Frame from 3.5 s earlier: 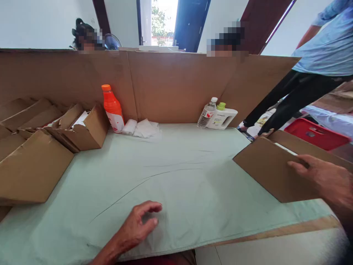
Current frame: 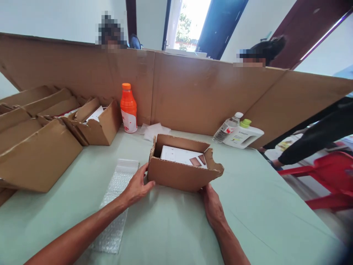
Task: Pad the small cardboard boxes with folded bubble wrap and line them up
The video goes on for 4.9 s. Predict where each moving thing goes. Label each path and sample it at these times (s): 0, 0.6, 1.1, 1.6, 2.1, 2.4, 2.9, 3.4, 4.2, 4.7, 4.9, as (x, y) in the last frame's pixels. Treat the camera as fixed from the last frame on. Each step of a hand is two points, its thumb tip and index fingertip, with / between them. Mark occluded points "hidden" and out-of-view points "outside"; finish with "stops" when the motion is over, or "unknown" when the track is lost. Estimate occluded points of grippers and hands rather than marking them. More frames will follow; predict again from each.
small cardboard box holding a white carton: (182, 165) (175, 152) stops
bubble wrap strip: (115, 202) (114, 199) (112, 195) (111, 193) (111, 187) (114, 181) (111, 197) (107, 207) (111, 206) (118, 226) (137, 219)
left hand: (151, 181)/(151, 164) (116, 196)/(123, 186) (110, 226)/(118, 218) (97, 209)/(107, 201) (92, 212)/(100, 194) (98, 201)/(104, 185) (97, 219)/(105, 202) (95, 226)/(104, 210) (98, 215)/(99, 199) (112, 228)/(113, 198) (121, 222)/(124, 192)
right hand: (207, 181)/(195, 174) (195, 187)/(188, 187) (120, 157)/(118, 153) (129, 240)/(116, 235) (122, 204)/(122, 195) (118, 219)/(112, 211) (121, 227)/(116, 220) (119, 230)/(115, 219) (121, 222)/(115, 214) (128, 234)/(129, 214) (151, 222)/(148, 217)

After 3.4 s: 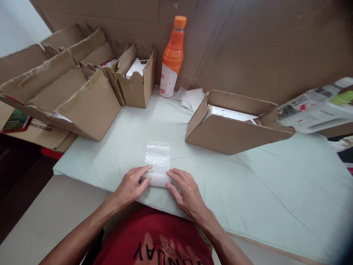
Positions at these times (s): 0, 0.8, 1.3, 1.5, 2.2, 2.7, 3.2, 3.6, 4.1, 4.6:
small cardboard box holding a white carton: (232, 124) (232, 124) (232, 124) (232, 124) (232, 130) (228, 130) (234, 128) (247, 131) (160, 129) (141, 121)
bubble wrap strip: (157, 165) (161, 165) (171, 182) (195, 182) (228, 104) (235, 105) (243, 106) stops
left hand: (147, 176)/(153, 167) (149, 169)/(147, 157) (166, 183)/(161, 159) (177, 180)/(174, 156) (191, 151)/(192, 130) (191, 151)/(194, 131) (193, 145)/(188, 125) (209, 140)/(207, 123) (134, 123)/(128, 113) (117, 140)/(116, 134)
right hand: (169, 185)/(164, 175) (168, 179)/(162, 172) (179, 190)/(177, 175) (207, 187)/(200, 182) (221, 106)/(222, 112) (209, 109)/(205, 110) (297, 149)/(306, 139) (258, 150)/(259, 145) (189, 165)/(190, 147) unknown

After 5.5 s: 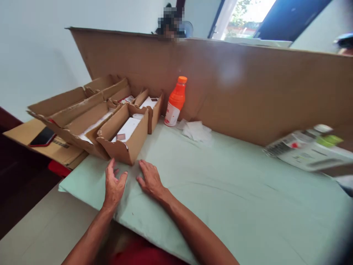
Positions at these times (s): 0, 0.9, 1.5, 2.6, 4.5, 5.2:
left hand: (126, 170)/(116, 158) (135, 176)/(133, 169) (134, 186)/(139, 180) (156, 155)/(159, 148) (159, 159)/(164, 153) (157, 158)/(163, 154)
right hand: (138, 177)/(139, 163) (171, 196)/(171, 182) (174, 200)/(173, 187) (139, 111)/(139, 115) (146, 112)/(147, 113) (190, 94)/(188, 98)

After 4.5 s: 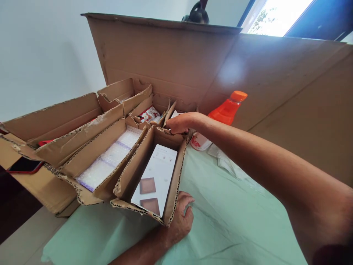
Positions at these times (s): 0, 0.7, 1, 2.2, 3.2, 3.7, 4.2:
folded bubble wrap pad: hidden (230, 119) (239, 146) stops
short folded bubble wrap pad: hidden hidden hidden hidden (250, 170) (219, 148) (219, 148)
flat bubble wrap sheet: hidden hidden hidden hidden hidden (108, 153) (116, 155)
left hand: (188, 210)/(196, 202) (186, 210)/(194, 205) (190, 218)/(201, 213) (163, 122)/(159, 121) (251, 190)/(226, 175) (122, 145)/(121, 140) (120, 147)/(115, 147)
right hand: (172, 134)/(174, 137) (255, 121)/(247, 126) unknown

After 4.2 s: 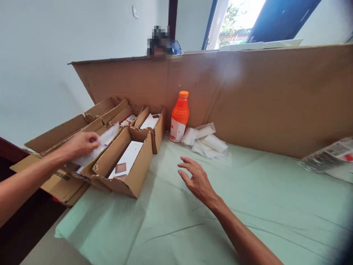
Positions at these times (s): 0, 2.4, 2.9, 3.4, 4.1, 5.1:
flat bubble wrap sheet: (98, 147) (192, 146) (190, 149) (194, 151) (204, 159) (203, 160)
left hand: (99, 142)/(98, 143) (110, 102)/(108, 103) (121, 109)/(118, 107) unknown
right hand: (180, 169)/(176, 165) (192, 145)/(197, 138) (193, 146)/(199, 138) (191, 149)/(191, 141) (234, 150)/(232, 141) (208, 158)/(204, 154)

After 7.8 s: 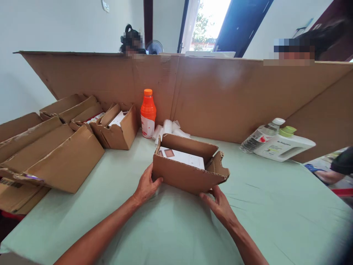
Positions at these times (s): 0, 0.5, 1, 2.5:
small cardboard box holding a white carton: (186, 166) (183, 163) hidden (173, 152)
right hand: (201, 191)/(200, 184) (204, 148)/(199, 147) (181, 131)/(175, 129) (228, 171)/(220, 169)

